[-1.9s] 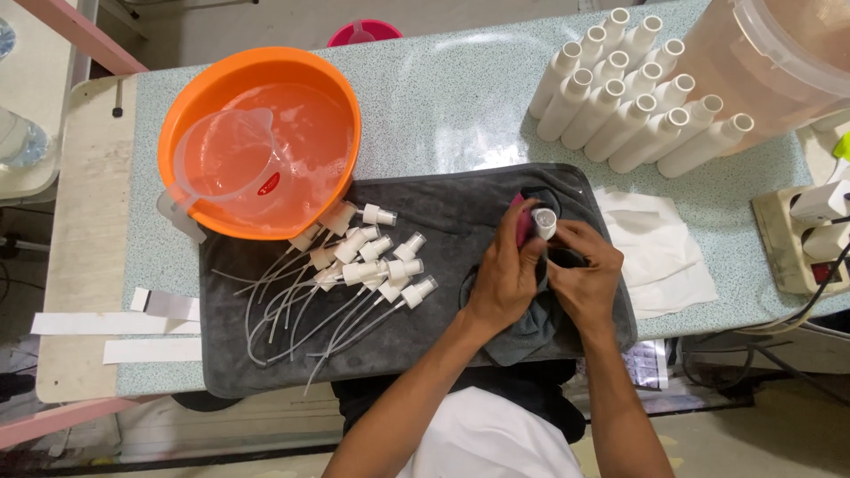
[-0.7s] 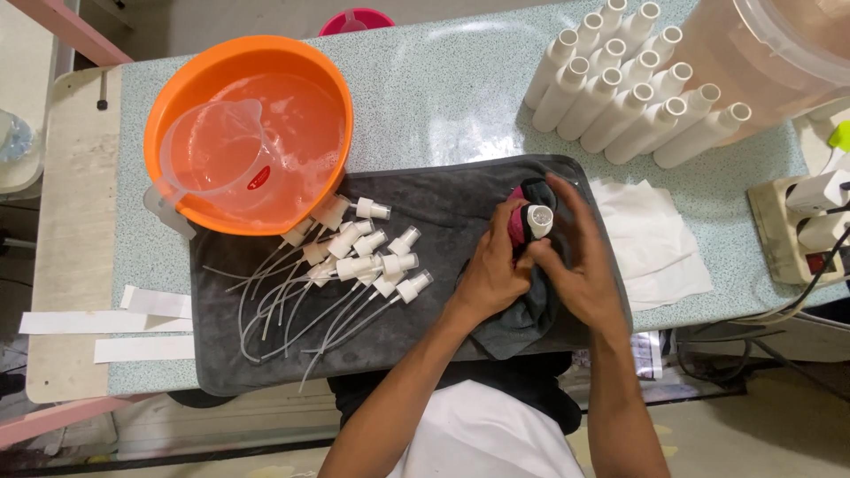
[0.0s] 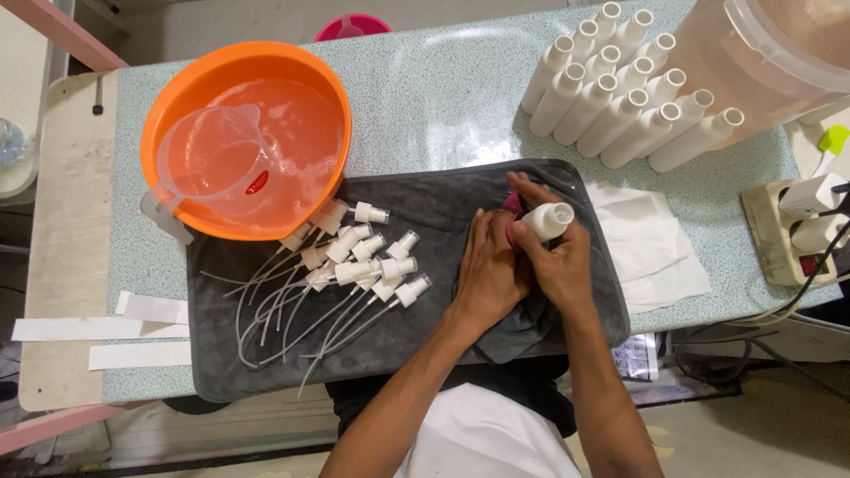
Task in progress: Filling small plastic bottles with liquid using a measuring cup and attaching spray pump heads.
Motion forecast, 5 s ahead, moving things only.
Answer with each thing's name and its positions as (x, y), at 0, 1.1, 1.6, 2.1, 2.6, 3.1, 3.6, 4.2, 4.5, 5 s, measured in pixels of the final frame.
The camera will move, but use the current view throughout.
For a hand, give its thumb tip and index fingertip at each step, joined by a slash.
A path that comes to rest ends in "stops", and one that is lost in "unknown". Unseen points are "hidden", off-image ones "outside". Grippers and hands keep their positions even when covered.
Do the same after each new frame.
white plastic bottle: (543, 223) (577, 215) (538, 221) (499, 201) (461, 212) (455, 213) (455, 217) (456, 222) stops
grey and pink cloth: (518, 312) (518, 282) (499, 284) stops
white spray pump head with tube: (394, 267) (394, 267) (394, 267) (394, 267) (392, 261) (309, 216) (432, 232) (470, 209) (449, 196) (447, 203)
small clear pump cap: (409, 266) (409, 266) (409, 266) (409, 266) (406, 256) (325, 208) (451, 236) (489, 207) (451, 189) (448, 196)
left hand: (528, 258)/(518, 216) (516, 252)/(497, 217) (434, 282)/(428, 259) (388, 280)/(393, 250) (386, 274)/(385, 254) (332, 240)/(293, 181) (422, 244)/(429, 186) (458, 225)/(472, 178) (458, 218)/(457, 181) (451, 217)/(450, 179)
right hand: (507, 219)/(517, 181) (554, 238)/(531, 189) (496, 224)/(513, 187) (453, 197)/(474, 181) (419, 212)/(434, 189) (413, 225)/(421, 199) (441, 252)/(446, 224) (433, 238)/(447, 212) (418, 227)/(420, 229) (420, 225)/(424, 222)

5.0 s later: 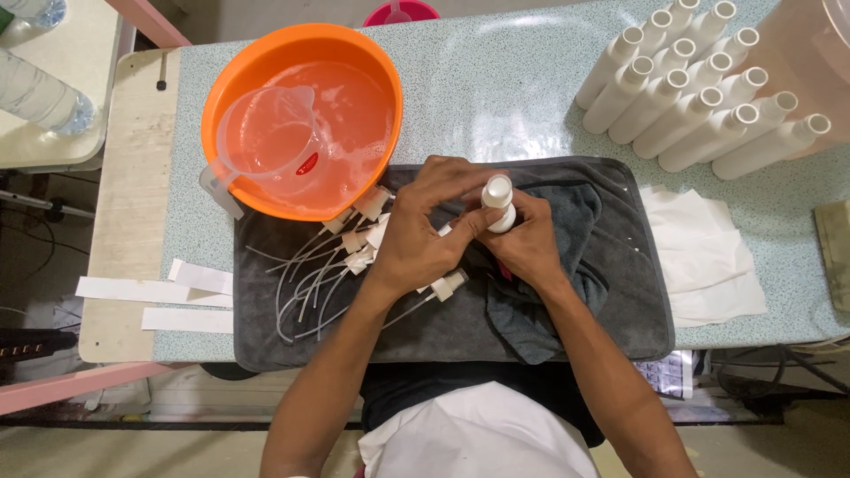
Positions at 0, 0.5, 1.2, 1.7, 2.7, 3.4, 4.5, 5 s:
white spray pump head with tube: (497, 194) (500, 194) (500, 200) (502, 202) (499, 199) (497, 201) (502, 213) (501, 212)
left hand: (500, 209)/(503, 170) (500, 212)/(503, 177) (501, 214)/(506, 184) (494, 215)/(513, 186) (497, 219)/(517, 155) (498, 208)/(500, 188) (489, 227)/(504, 210) (475, 219)/(524, 206)
right hand: (464, 215)/(467, 213) (478, 216)/(482, 214) (481, 213)/(477, 211) (465, 211)/(470, 199) (489, 224)/(483, 197) (479, 233)/(479, 187) (482, 230)/(481, 204) (488, 232)/(488, 200)

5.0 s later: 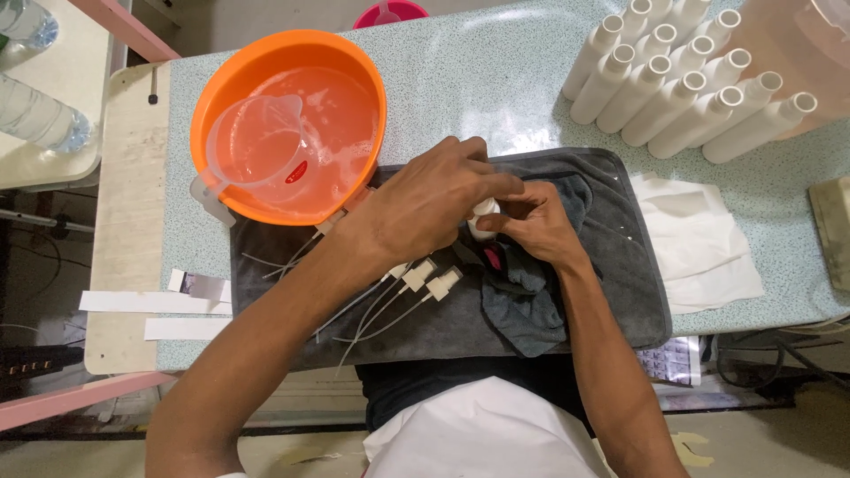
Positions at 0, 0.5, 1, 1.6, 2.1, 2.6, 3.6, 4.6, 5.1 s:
left hand: (460, 215)/(508, 200) (488, 209)/(482, 191) (467, 217)/(491, 207) (494, 223)/(491, 204) (462, 256)/(505, 198) (495, 234)/(487, 212) (499, 230)/(482, 219) (483, 225)/(480, 204) (489, 238)/(463, 188)
right hand: (477, 228)/(475, 196) (476, 212)/(470, 198) (480, 222)/(478, 214) (475, 224)/(472, 211) (486, 225)/(480, 214) (475, 233)/(472, 211) (475, 234)/(474, 227) (470, 244)/(465, 207) (473, 242)/(458, 207)

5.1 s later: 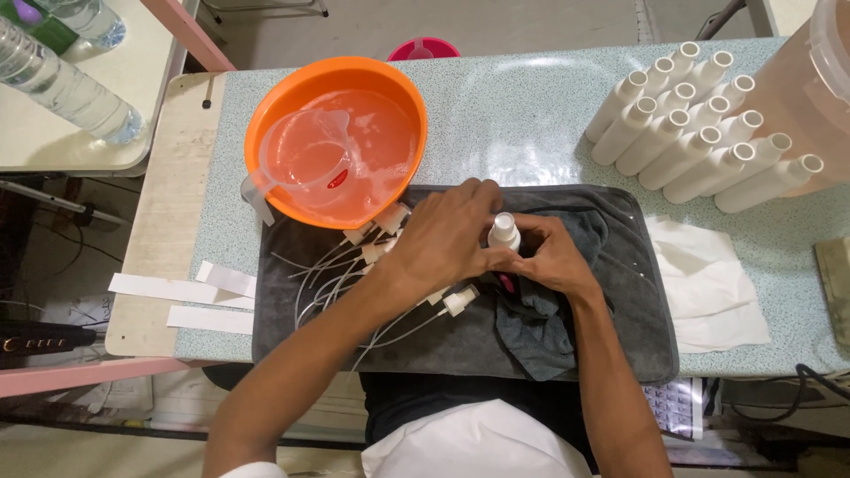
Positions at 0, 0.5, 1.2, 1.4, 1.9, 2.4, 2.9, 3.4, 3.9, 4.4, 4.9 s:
white plastic bottle: (503, 244) (517, 238) (540, 293) (545, 292) (627, 308) (806, 341) (627, 278) (664, 334) (636, 286) (526, 245) (510, 251)
grey and pink cloth: (542, 300) (542, 300) (542, 300) (542, 300) (542, 300) (625, 314) (551, 268) (557, 319) (552, 305) (535, 261) (566, 279)
white spray pump head with tube: (503, 228) (517, 224) (532, 259) (539, 252) (621, 275) outside (675, 224) (680, 293) (680, 230) (508, 198) (497, 204)
small clear pump cap: (503, 222) (519, 219) (534, 249) (540, 243) (617, 264) (649, 240) (687, 211) (685, 282) (692, 216) (504, 191) (495, 199)
left hand: (514, 257)/(493, 209) (558, 226)/(499, 234) (588, 273)/(505, 288) (592, 277)/(511, 290) (507, 314)/(526, 268) (525, 216)/(517, 199) (510, 299)/(512, 271) (541, 331)/(541, 314) (577, 318)/(588, 279) (517, 258)/(511, 222) (520, 247)/(521, 228)
right hand: (498, 260)/(485, 227) (505, 275)/(499, 252) (506, 319)/(486, 288) (520, 312)/(493, 284) (572, 321)/(592, 286) (754, 367)/(739, 322) (588, 250)/(609, 237) (610, 321)/(628, 301) (717, 284)/(608, 210) (493, 355)/(560, 275) (629, 326)/(639, 325)

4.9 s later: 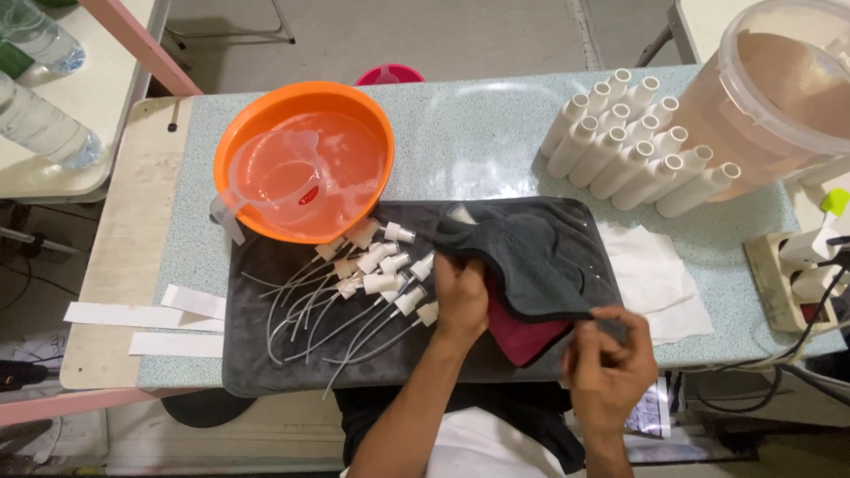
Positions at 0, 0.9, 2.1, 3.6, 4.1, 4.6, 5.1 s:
white plastic bottle: (475, 259) (492, 280) (517, 306) (509, 303) (514, 301) (524, 298) (517, 302)
grey and pink cloth: (525, 279) (489, 269) (519, 293) (503, 293) (508, 291) (521, 289) (512, 290)
white spray pump head with tube: (461, 215) hidden (489, 286) (496, 282) (505, 282) (518, 279) (505, 282)
small clear pump cap: (458, 211) hidden (483, 286) hidden (464, 236) (449, 235) (449, 235)
left hand: (485, 255)/(484, 237) (475, 270)/(488, 254) (522, 273)/(475, 297) (480, 247)/(464, 287) (463, 236)/(449, 220) (470, 261)/(458, 271) (501, 280)/(492, 292)
right hand: (585, 320)/(593, 319) (497, 300)/(505, 285) (492, 315)/(534, 268) (495, 283)/(516, 298) (488, 292)/(515, 297) (491, 287)/(520, 266) (498, 292)/(518, 270)

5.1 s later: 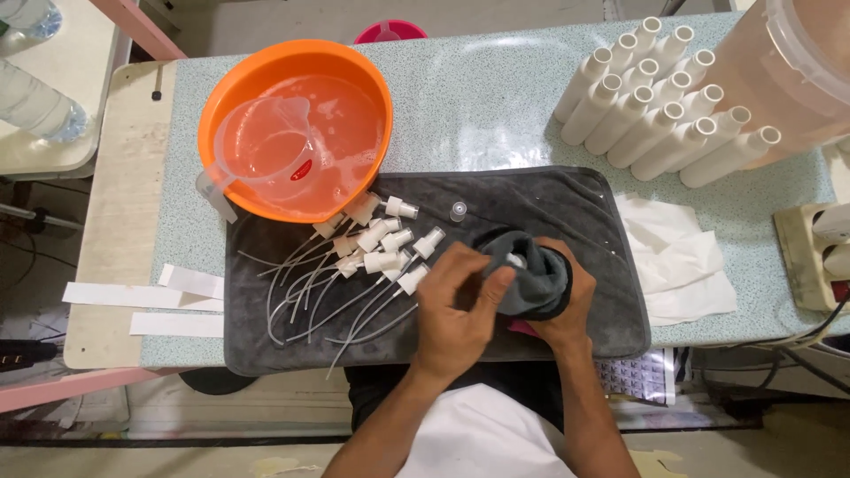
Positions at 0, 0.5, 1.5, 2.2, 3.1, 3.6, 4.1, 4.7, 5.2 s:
white plastic bottle: (529, 281) (513, 291) (521, 288) (534, 288) (554, 290) hidden hidden hidden hidden
grey and pink cloth: (525, 275) (511, 285) (520, 279) (533, 278) (562, 274) (601, 257) (560, 251) (543, 263) (522, 243)
left hand: (513, 263)/(503, 275) (527, 266)/(465, 249) (511, 234)/(477, 280) (533, 252)/(501, 267) (556, 261)/(543, 260) (562, 305)/(551, 246) (557, 275)/(533, 250) (503, 262)/(535, 247) (477, 248)/(517, 244)
right hand: (507, 271)/(530, 247) (522, 262)/(526, 261) (489, 298)/(510, 303) (512, 295)/(521, 282) (522, 285)/(527, 238) (528, 280)/(530, 243) (531, 283)/(534, 242) (543, 283)/(546, 237) (574, 303)/(582, 255)

